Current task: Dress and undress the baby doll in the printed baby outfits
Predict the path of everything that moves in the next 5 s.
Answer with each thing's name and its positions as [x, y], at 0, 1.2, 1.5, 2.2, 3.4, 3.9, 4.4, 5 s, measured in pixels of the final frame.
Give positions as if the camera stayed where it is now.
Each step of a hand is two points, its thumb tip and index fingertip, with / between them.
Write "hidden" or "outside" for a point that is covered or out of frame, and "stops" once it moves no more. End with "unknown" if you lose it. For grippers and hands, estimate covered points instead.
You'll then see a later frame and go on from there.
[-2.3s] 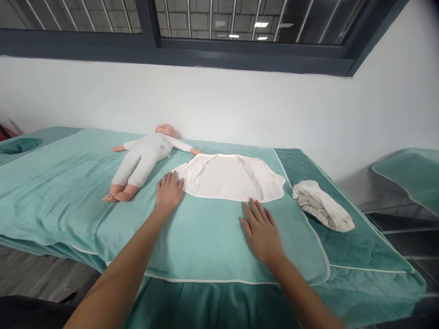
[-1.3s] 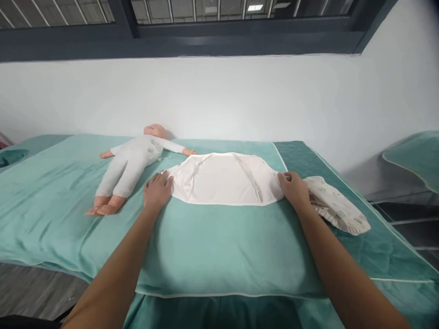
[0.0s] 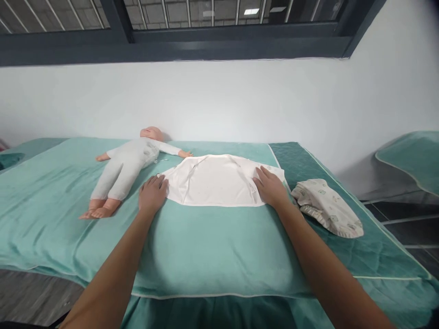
baby doll: [129, 160] [129, 162] [137, 161] [218, 174] [224, 183] [222, 184] [222, 186] [223, 180]
printed baby shirt: [219, 181] [219, 181] [219, 181] [219, 181] [198, 189] [195, 189] [195, 192] [195, 185]
left hand: [165, 181]/[165, 176] [115, 162]/[127, 169] [119, 154]/[132, 161] [211, 170]/[214, 170] [185, 167]/[185, 169] [173, 165]/[173, 167] [186, 164]/[189, 169] [179, 166]/[180, 166]

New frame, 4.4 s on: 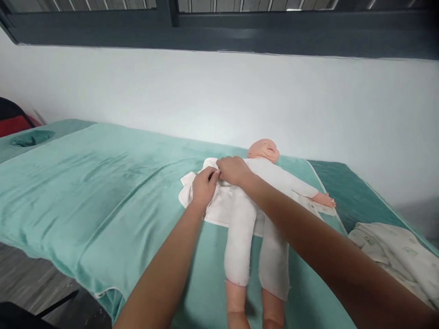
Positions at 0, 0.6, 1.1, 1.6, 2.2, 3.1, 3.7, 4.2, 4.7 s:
baby doll: [255, 205] [259, 199] [257, 195] [253, 197] [253, 200] [253, 204] [253, 202] [253, 202] [242, 194]
printed baby shirt: [218, 203] [219, 195] [282, 214] [239, 186] [242, 187] [238, 191] [237, 190] [236, 194] [233, 176]
left hand: [217, 172]/[218, 177] [207, 172]/[207, 171] [239, 158]/[236, 162] [257, 154]/[253, 158] [242, 171]/[241, 175] [180, 182]/[186, 170] [204, 187]/[209, 176] [254, 161]/[254, 166] [304, 189]/[300, 187]
right hand: [218, 172]/[220, 171] [288, 177]/[287, 172] [290, 176]/[283, 168] [281, 182]/[277, 169] [281, 182]/[276, 169] [281, 183]/[276, 172] [311, 178]/[309, 177] [328, 185]/[329, 180] [329, 188]/[329, 183]

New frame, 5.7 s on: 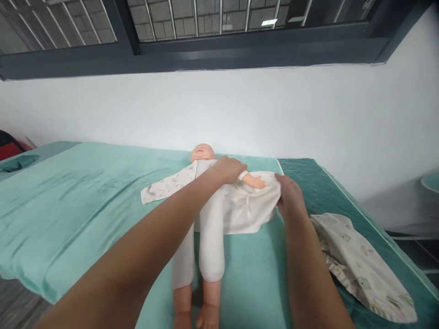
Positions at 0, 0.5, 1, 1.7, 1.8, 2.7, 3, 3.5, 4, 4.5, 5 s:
baby doll: [204, 208] [206, 211] [204, 211] [204, 211] [204, 211] [204, 211] [207, 210] [211, 202] [213, 201] [212, 203] [212, 205]
printed baby shirt: [237, 203] [237, 206] [210, 194] [205, 193] [205, 193] [205, 193] [207, 195] [212, 187] stops
left hand: [234, 178]/[239, 177] [244, 180]/[245, 174] [207, 161]/[211, 161] [175, 231]/[178, 220] [175, 233]/[177, 222] [163, 214]/[169, 211] [183, 196]/[192, 195] [192, 187]/[201, 182] [189, 186]/[198, 180] stops
right hand: [275, 175]/[277, 181] [253, 172]/[252, 176] [227, 198]/[217, 190] [215, 235]/[216, 223] [218, 234]/[218, 225] unknown

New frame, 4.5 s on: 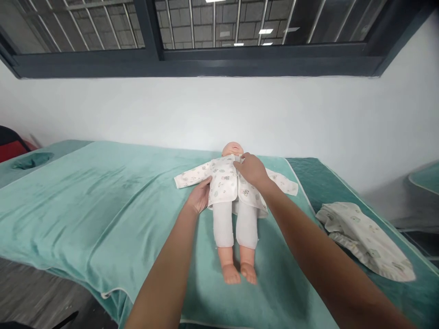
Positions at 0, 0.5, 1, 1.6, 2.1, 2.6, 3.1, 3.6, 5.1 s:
printed baby shirt: [233, 181] [233, 181] [235, 182] [234, 179] [234, 179] [234, 180] [234, 181] [239, 178] [238, 191]
left hand: [214, 178]/[221, 172] [214, 177]/[221, 172] [214, 178]/[221, 173] [214, 178]/[221, 172] [214, 178]/[219, 172] [214, 177]/[220, 172] [214, 177]/[221, 172] [219, 180]/[221, 174] [197, 186]/[200, 193]
right hand: [237, 161]/[241, 160] [241, 163]/[244, 161] [234, 157]/[234, 160] [255, 208]/[252, 193] [264, 206]/[259, 199] [290, 180]/[292, 179] [296, 174]/[299, 168] [273, 190]/[272, 182] [282, 193]/[285, 192]

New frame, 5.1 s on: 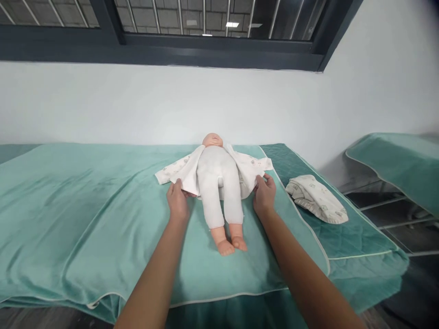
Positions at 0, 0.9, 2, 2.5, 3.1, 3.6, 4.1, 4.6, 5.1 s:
printed baby shirt: [218, 170] [186, 182] stops
printed baby pants: [317, 197] [309, 194] hidden [297, 271] [271, 288] [273, 297] [243, 306] [219, 266] [210, 254]
left hand: [180, 179]/[184, 186] [183, 211]/[183, 204] unknown
right hand: [257, 175]/[260, 174] [322, 211]/[316, 207] unknown

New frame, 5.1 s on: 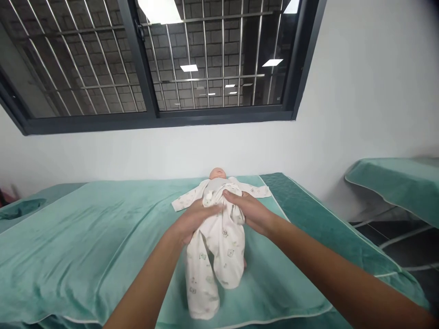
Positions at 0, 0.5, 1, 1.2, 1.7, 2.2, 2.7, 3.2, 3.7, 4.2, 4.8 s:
printed baby pants: [216, 245] [215, 240] [218, 237] [220, 247] [220, 237] [224, 263] [232, 276] [233, 270] [231, 248] [229, 231] [227, 243]
left hand: [226, 208]/[230, 199] [216, 196]/[229, 197] [211, 201]/[222, 193] [216, 199]/[228, 196] [230, 205]/[232, 199] [240, 236]/[240, 240] [246, 248]/[247, 249] [252, 252]/[251, 252] [239, 236]/[243, 232] [231, 213]/[232, 210] [231, 211]/[227, 217]
right hand: [222, 194]/[213, 196] [219, 210]/[211, 210] [230, 193]/[219, 196] [225, 215]/[212, 215] [251, 196]/[238, 197] [239, 243]/[233, 240] [245, 251]/[240, 246] [255, 240]/[251, 237] [251, 226]/[254, 228] [248, 214]/[251, 216] [231, 227]/[232, 226]

